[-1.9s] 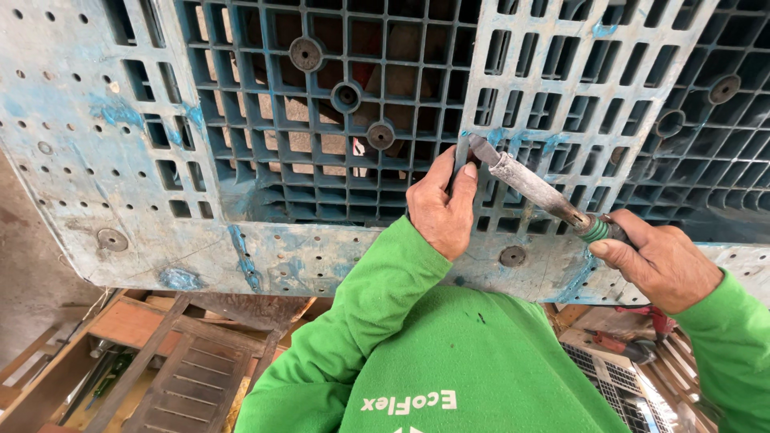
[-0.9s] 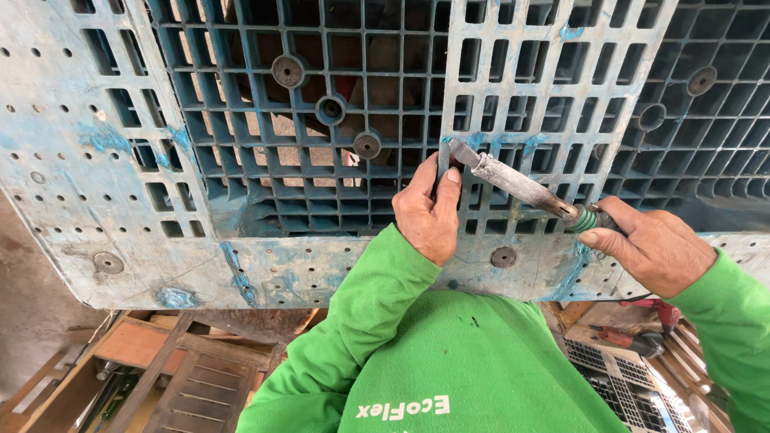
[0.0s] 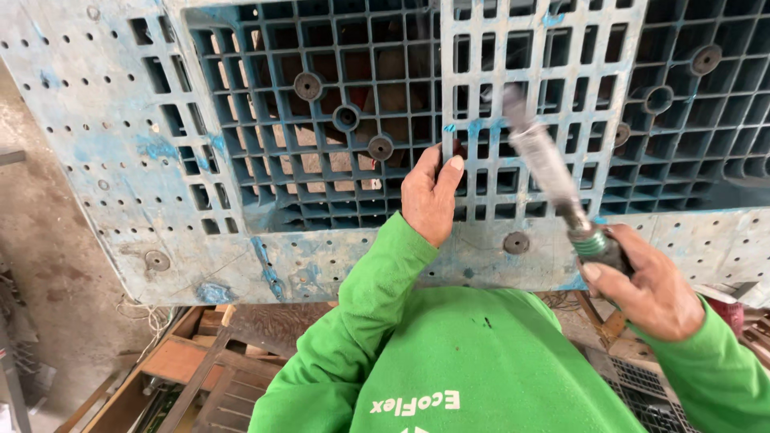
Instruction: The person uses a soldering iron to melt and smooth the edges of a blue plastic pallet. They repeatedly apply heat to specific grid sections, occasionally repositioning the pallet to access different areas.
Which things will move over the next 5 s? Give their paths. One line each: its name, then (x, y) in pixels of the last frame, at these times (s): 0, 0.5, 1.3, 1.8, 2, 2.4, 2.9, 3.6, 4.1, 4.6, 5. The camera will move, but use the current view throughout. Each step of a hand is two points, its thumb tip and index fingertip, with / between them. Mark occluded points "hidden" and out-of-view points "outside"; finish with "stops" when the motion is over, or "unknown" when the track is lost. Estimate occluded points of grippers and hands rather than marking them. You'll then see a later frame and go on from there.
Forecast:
soldering iron with green and black handle: (568, 204) (553, 210) (548, 189) (558, 185) (553, 198) (541, 201) (545, 196) (542, 209) (516, 214) (506, 226) (480, 238)
left hand: (458, 160)/(462, 146) (450, 165)/(454, 149) (445, 163)/(448, 147) (448, 164)/(451, 149) (444, 160)/(451, 149) (440, 160)/(448, 149) (439, 161)/(446, 149) (438, 162)/(448, 146) (402, 166)/(401, 134) (390, 194)/(396, 160) (399, 205)/(409, 179)
right hand: (586, 267)/(590, 250) (568, 284)/(589, 232) (601, 262)/(585, 210) (609, 256)/(599, 204) (585, 272)/(591, 212) (584, 280)/(584, 214) (581, 278)/(586, 215) (577, 279)/(579, 221) (537, 294)/(554, 239) (505, 307)/(536, 256) (477, 314)/(507, 263)

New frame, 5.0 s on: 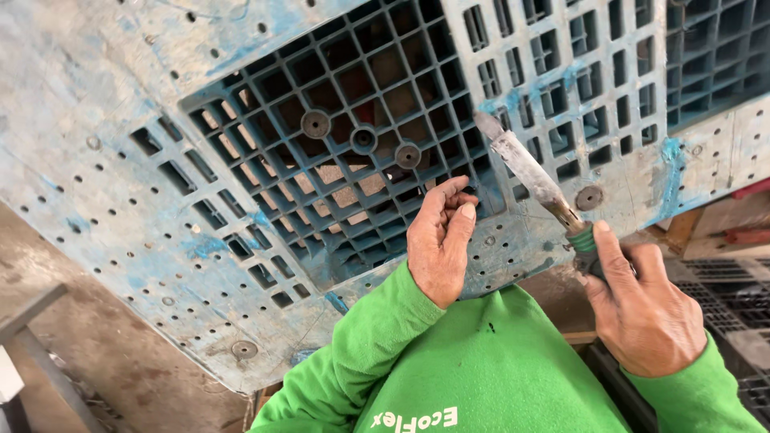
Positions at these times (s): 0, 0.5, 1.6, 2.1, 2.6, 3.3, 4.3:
soldering iron with green and black handle: (559, 209) (587, 195) (488, 190) (387, 201) (388, 263) (399, 263) (404, 265)
left hand: (469, 210)/(464, 180) (488, 211)/(487, 187) (507, 257)/(514, 229) (410, 262)/(413, 232) (386, 321)/(396, 282) (385, 307)/(413, 298) (392, 311)/(416, 309)
right hand: (589, 286)/(603, 225) (608, 274)/(631, 213) (503, 270)/(520, 212) (457, 260)/(454, 217) (507, 168)/(515, 137) stops

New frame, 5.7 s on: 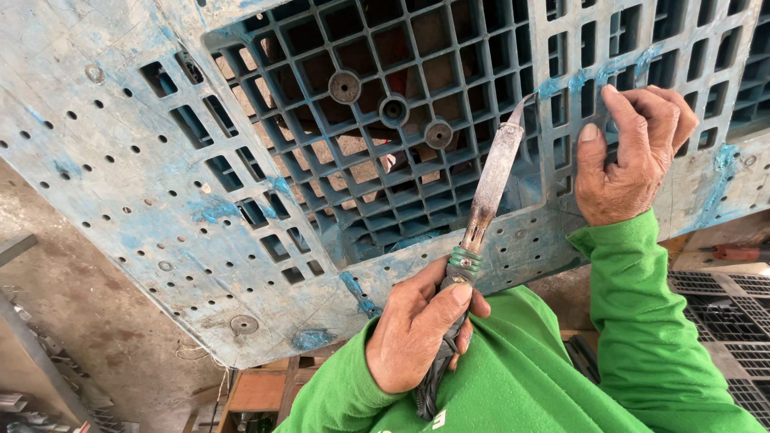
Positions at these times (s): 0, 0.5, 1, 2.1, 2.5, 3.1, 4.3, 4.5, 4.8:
soldering iron with green and black handle: (473, 236) (483, 234) (484, 231) (448, 195) (487, 185) (494, 177) (482, 173) (453, 167) (470, 169)
left hand: (461, 287)/(479, 282) (475, 285)/(485, 289) (477, 284)/(487, 283) (415, 272)/(406, 190) (420, 265)/(444, 178) (423, 254)/(453, 171) (419, 254)/(440, 172) (415, 250)/(419, 168) (421, 246)/(431, 166)

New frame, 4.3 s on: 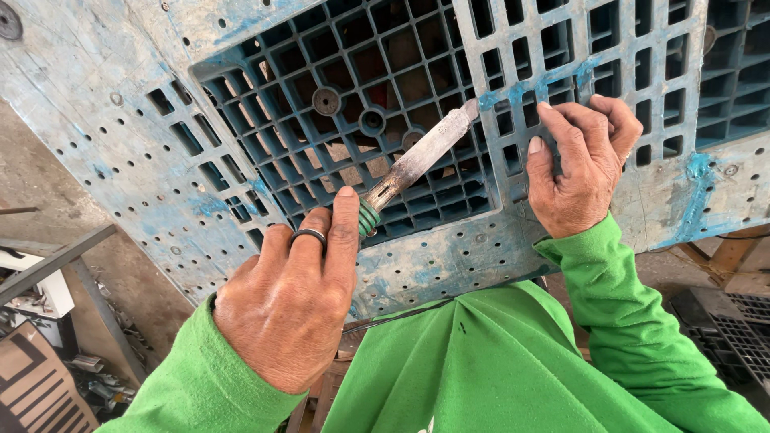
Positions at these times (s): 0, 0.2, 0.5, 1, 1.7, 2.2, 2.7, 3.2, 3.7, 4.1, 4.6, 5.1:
soldering iron with green and black handle: (383, 192) (362, 186) (379, 188) (383, 188) (512, 168) (644, 184) (570, 220) (559, 211) (570, 207) (577, 213) (578, 206) (616, 200)
left hand: (326, 262)/(339, 192) (329, 258)/(326, 187) (335, 255)/(338, 186) (327, 257)/(343, 188) (503, 255)/(482, 185) (547, 294)/(504, 210) (484, 194)/(466, 198) (485, 194)/(467, 184) (486, 192)/(467, 184) (486, 192)/(467, 183) (484, 190)/(468, 183) (504, 145)/(516, 141)
right hand: (538, 144)/(541, 115) (540, 144)/(542, 116) (541, 145)/(542, 116) (540, 143)/(542, 115) (538, 241)/(481, 215) (608, 254)/(595, 219) (580, 288)/(611, 225) (566, 279)/(591, 208) (574, 280)/(606, 208) (588, 287)/(617, 213) (585, 278)/(618, 210) (628, 271)/(657, 199)

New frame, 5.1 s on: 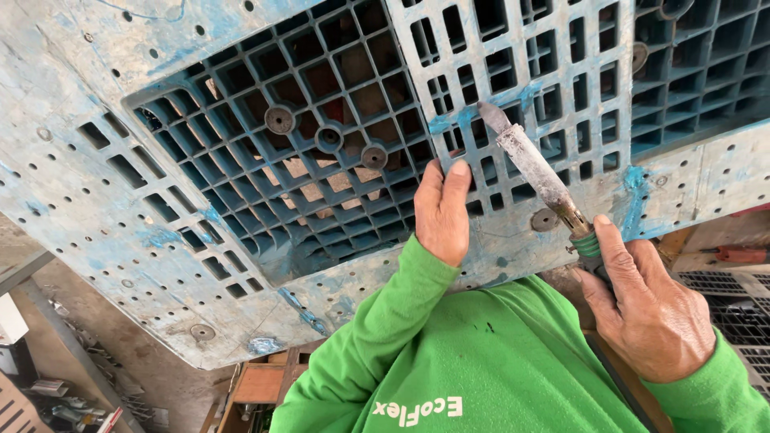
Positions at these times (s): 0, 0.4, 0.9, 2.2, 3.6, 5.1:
soldering iron with green and black handle: (570, 216) (593, 199) (613, 178) (622, 228) (612, 174) outside
blue plastic pallet: (379, 144) (379, 144) (379, 144) (379, 144) (379, 144) (479, 44)
left hand: (460, 167)/(473, 160) (461, 162)/(472, 155) (454, 154)/(460, 141) (435, 147)/(450, 132) (448, 167)/(440, 171) outside
right hand: (584, 284)/(607, 216) (618, 264)/(629, 193) (645, 244)/(647, 175) (697, 243)/(615, 251) (616, 250)/(594, 204) outside

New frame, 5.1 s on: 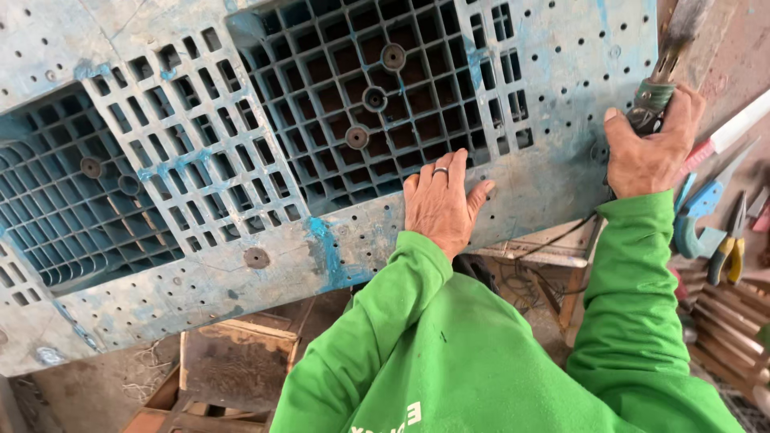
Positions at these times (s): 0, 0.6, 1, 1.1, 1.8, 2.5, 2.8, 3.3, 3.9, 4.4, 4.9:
soldering iron with green and black handle: (661, 75) (681, 16) (638, 138) (639, 148) (644, 174) (689, 189) (691, 183) (635, 188) (575, 179) (570, 241) (619, 227)
blue plastic pallet: (289, 138) (309, 160) (278, 218) (274, 225) (324, 207) (400, 227) (451, 237) (476, 277) (414, 264) (372, 273) (395, 256)
left hand: (490, 186)/(463, 157) (506, 165)/(475, 165) (481, 221)/(450, 225) (480, 227)/(449, 231) (479, 231)/(453, 228) (427, 265)/(429, 253) (428, 309)/(442, 293) (406, 287)/(422, 271) (356, 269)/(385, 265) (347, 284)/(367, 279) (384, 291)/(387, 268)
right hand: (619, 129)/(646, 107) (646, 66)/(666, 46) (606, 159)/(620, 143) (605, 167)/(621, 148) (615, 184)/(622, 175) (643, 218)/(665, 204) (651, 203)/(669, 189) (610, 193)/(617, 178) (547, 196)/(556, 175) (539, 251)/(556, 238) (574, 253)/(595, 241)

